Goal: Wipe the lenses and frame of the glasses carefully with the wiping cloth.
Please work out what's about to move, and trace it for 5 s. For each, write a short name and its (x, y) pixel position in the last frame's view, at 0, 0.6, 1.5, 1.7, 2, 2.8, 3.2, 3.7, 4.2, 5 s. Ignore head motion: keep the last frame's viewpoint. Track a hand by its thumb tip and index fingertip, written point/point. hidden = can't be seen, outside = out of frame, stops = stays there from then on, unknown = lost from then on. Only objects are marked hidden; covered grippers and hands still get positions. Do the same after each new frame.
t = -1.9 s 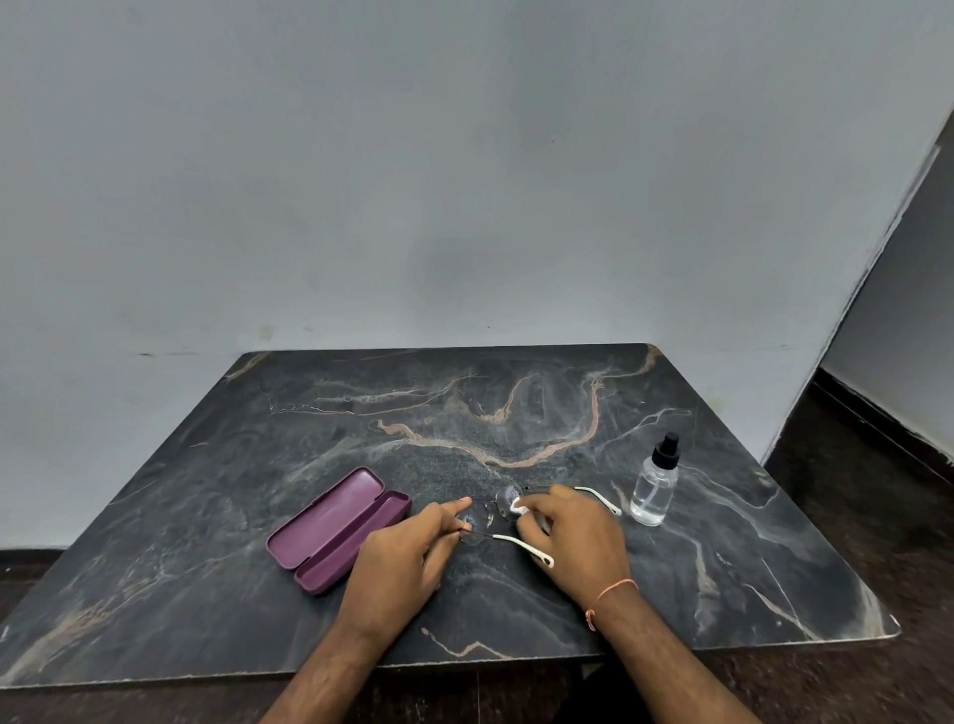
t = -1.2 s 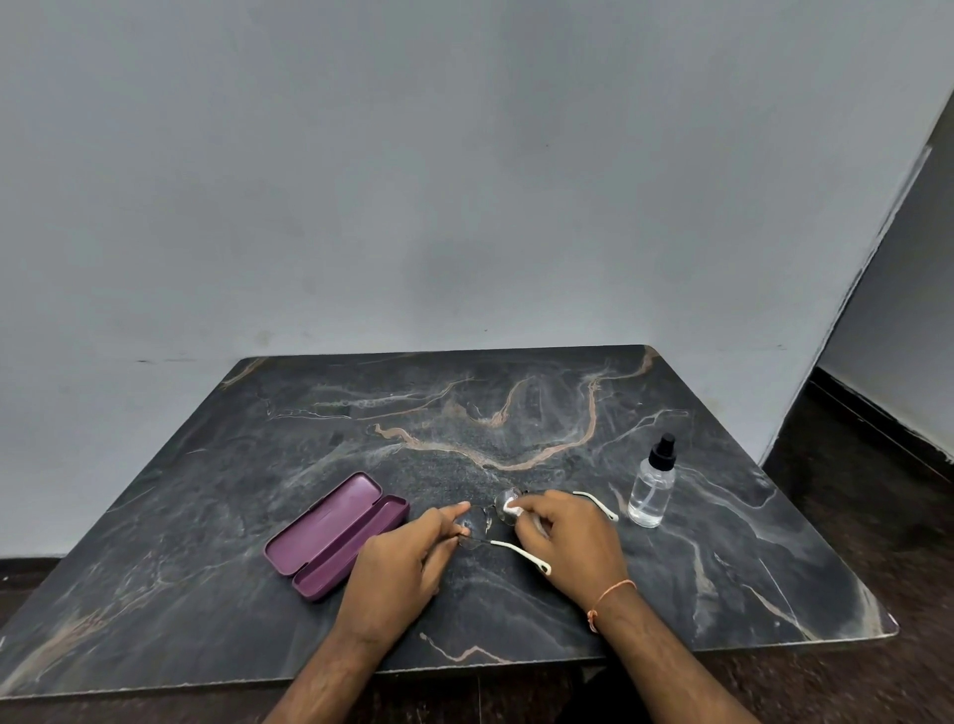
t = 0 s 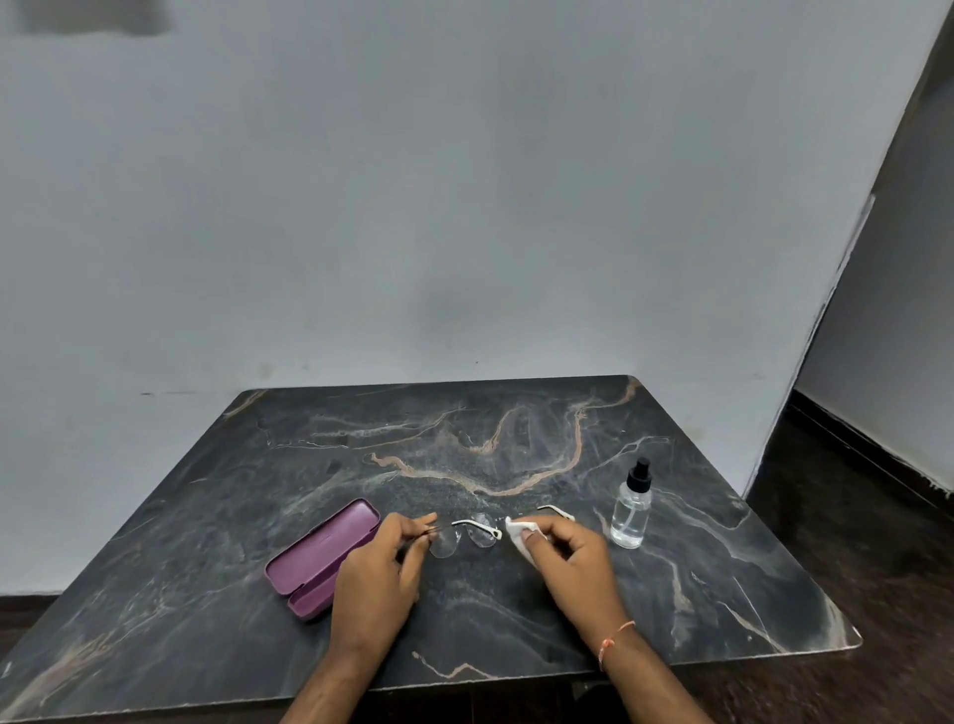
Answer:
thin metal-framed glasses: (464, 531) (483, 499) (509, 479) (491, 502) (497, 523) (484, 516) stops
white wiping cloth: (520, 536) (514, 545) (555, 479) (551, 486) (544, 496) (529, 519) (495, 532) (496, 536) (497, 535) (497, 548)
left hand: (429, 541)/(420, 543) (431, 526)/(429, 536) (443, 518)/(445, 553) (436, 536)/(424, 507) (456, 564)/(468, 530) (454, 537)/(456, 540) (452, 535)/(457, 543) stops
right hand: (521, 530)/(511, 526) (516, 521)/(511, 502) (514, 468)/(514, 468) (511, 481)/(504, 473) (504, 517)/(510, 519) (518, 519)/(516, 488) (484, 535)/(483, 516) (486, 539)/(480, 518) (487, 537)/(481, 519) (482, 546)/(483, 541)

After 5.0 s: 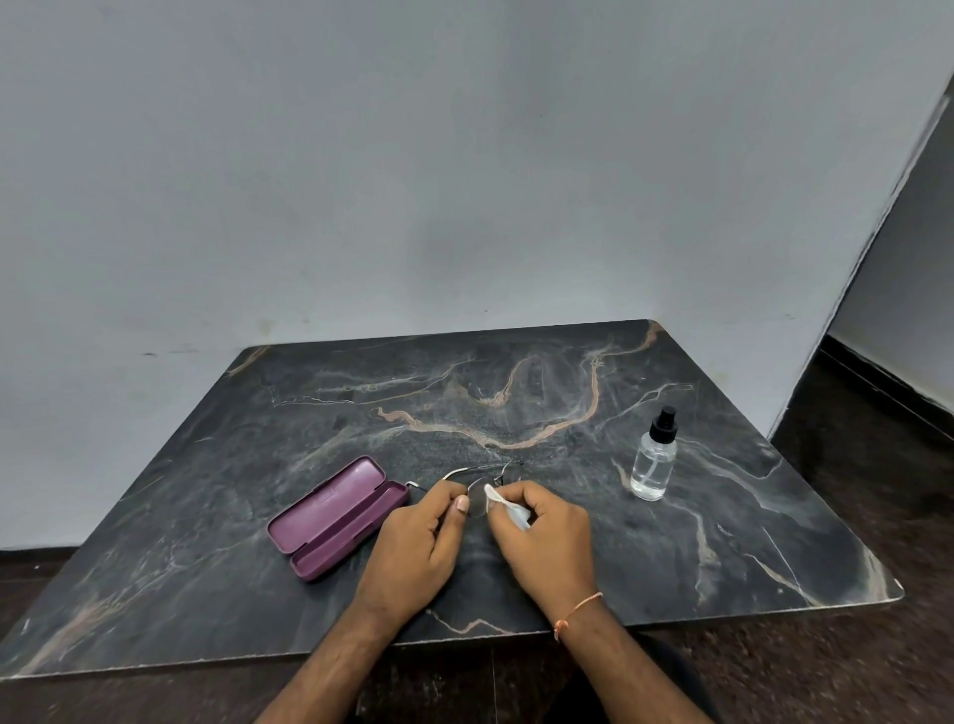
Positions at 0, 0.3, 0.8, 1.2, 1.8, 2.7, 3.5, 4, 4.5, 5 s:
white wiping cloth: (508, 506) (490, 528) (512, 504) (513, 503) (500, 508) (502, 519) (523, 497) (525, 498) (538, 491) (538, 490)
left hand: (460, 500)/(466, 506) (463, 501)/(468, 507) (463, 500)/(471, 509) (464, 503)/(469, 510) (466, 503)/(473, 506) (463, 506)/(463, 515) (456, 500)/(456, 522) stops
right hand: (492, 504)/(493, 499) (479, 514)/(482, 516) (494, 498)/(494, 492) (498, 496)/(494, 491) (484, 503)/(481, 494) (487, 517)/(482, 508) (512, 498)/(507, 489) (515, 499)/(511, 492) (524, 491)/(524, 491) (528, 491)/(521, 491)

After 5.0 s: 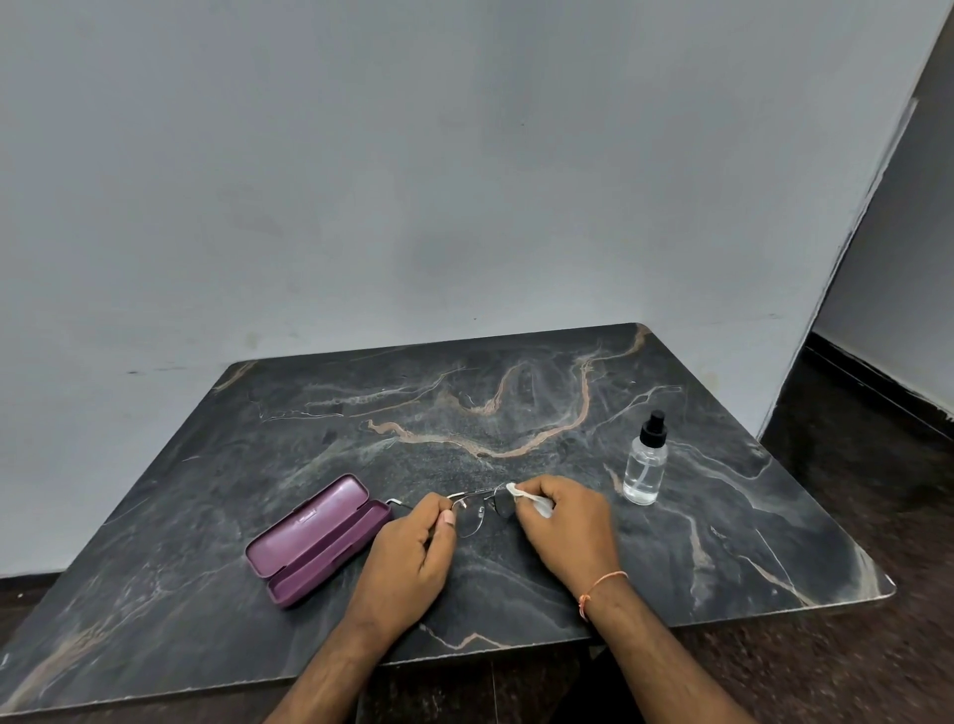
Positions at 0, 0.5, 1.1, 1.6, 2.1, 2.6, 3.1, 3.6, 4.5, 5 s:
right hand: (521, 501)/(515, 500) (513, 508)/(510, 504) (507, 512)/(501, 506) (515, 500)/(510, 496) (515, 494)/(510, 488) (502, 505)/(496, 500) (505, 496)/(504, 485) (516, 489)/(513, 488) (510, 501)/(508, 493) (505, 497)/(505, 494)

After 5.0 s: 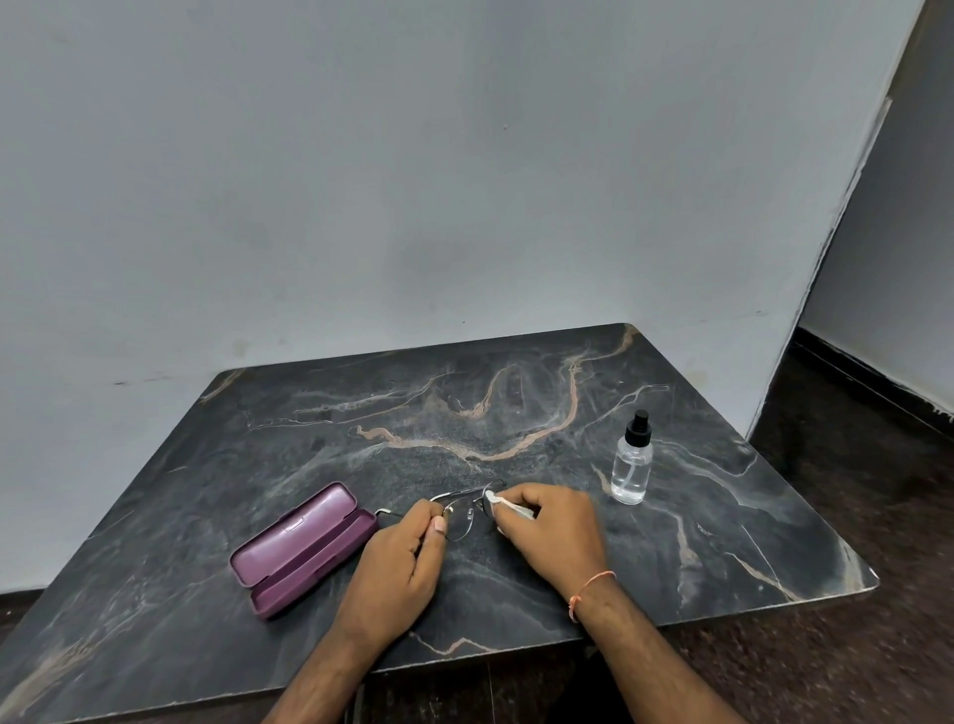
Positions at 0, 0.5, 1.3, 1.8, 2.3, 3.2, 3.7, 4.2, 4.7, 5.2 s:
thin metal-framed glasses: (474, 503) (486, 499) (501, 503) (488, 505) (487, 512) (496, 547) (495, 535) (494, 523) (494, 527) (485, 527)
white wiping cloth: (508, 505) (539, 478) (555, 470) (555, 474) (548, 476) (470, 518) (466, 522) (467, 513) (461, 516) (479, 491)
left hand: (439, 519)/(439, 541) (448, 517)/(450, 531) (456, 520)/(462, 506) (440, 522)/(450, 501) (436, 534)/(446, 515) (439, 519)/(442, 513) (439, 520)/(442, 516) (439, 522)/(440, 520) (441, 526)/(441, 524) (437, 526)/(435, 530)
right hand: (493, 499)/(492, 496) (526, 475)/(522, 467) (547, 460)/(546, 453) (547, 463)/(547, 457) (538, 473)/(535, 461) (456, 524)/(461, 523) (470, 525)/(463, 521) (469, 523)/(469, 515) (463, 529)/(463, 523) (472, 495)/(472, 489)

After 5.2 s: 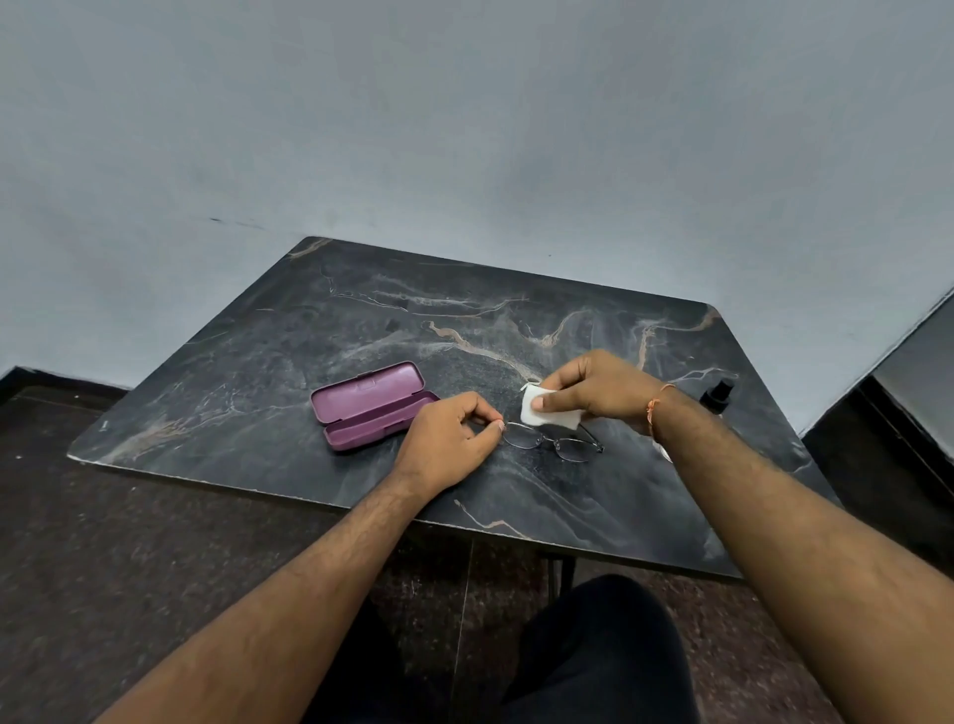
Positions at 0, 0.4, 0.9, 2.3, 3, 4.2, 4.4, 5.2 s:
white wiping cloth: (547, 408) (581, 437) (580, 449) (575, 420) (537, 431) (495, 391) (492, 397) (468, 404)
left hand: (498, 427)/(496, 429) (502, 427)/(503, 428) (499, 427)/(499, 428) (504, 426)/(502, 426) (534, 473)/(529, 406) (490, 407)/(506, 383) (476, 398)/(497, 384) (460, 399)/(480, 403)
right hand: (540, 409)/(539, 405) (577, 439)/(574, 436) (574, 446)/(574, 450) (570, 421)/(564, 406) (535, 457)/(541, 416) (505, 406)/(501, 408) (507, 406)/(504, 411) (471, 434)/(465, 404)

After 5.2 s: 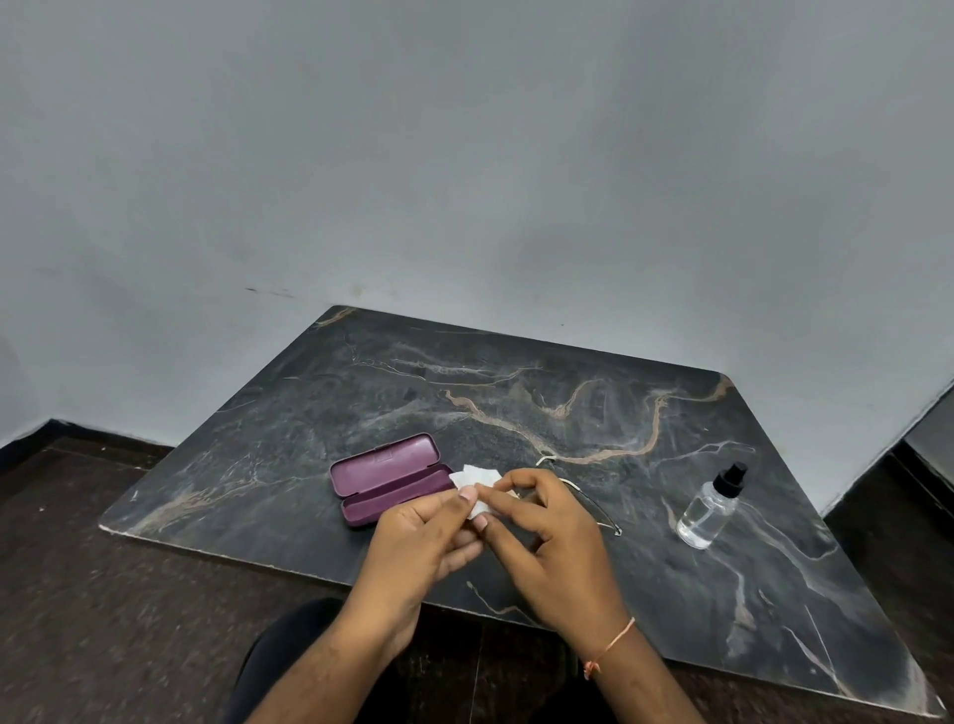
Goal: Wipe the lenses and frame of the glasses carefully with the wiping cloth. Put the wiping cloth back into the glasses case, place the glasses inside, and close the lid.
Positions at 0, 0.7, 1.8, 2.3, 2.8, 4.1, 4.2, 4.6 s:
thin metal-framed glasses: (577, 505) (577, 505) (577, 505) (577, 505) (577, 505) (577, 505) (576, 523) (581, 525)
white wiping cloth: (479, 487) (488, 486) (396, 455) (395, 484) (397, 497) (398, 510) stops
left hand: (470, 484)/(490, 485) (447, 492)/(469, 487) (366, 469)/(354, 499) (365, 502)/(343, 522) (357, 518)/(335, 493) (511, 503)/(508, 483) (516, 502)/(507, 490) (523, 499)/(527, 487)
right hand: (481, 518)/(475, 487) (528, 478)/(523, 476) (435, 444)/(440, 435) (439, 473)/(438, 455) (447, 486)/(442, 451) (615, 528)/(611, 512) (614, 530)/(611, 517) (619, 537)/(613, 529)

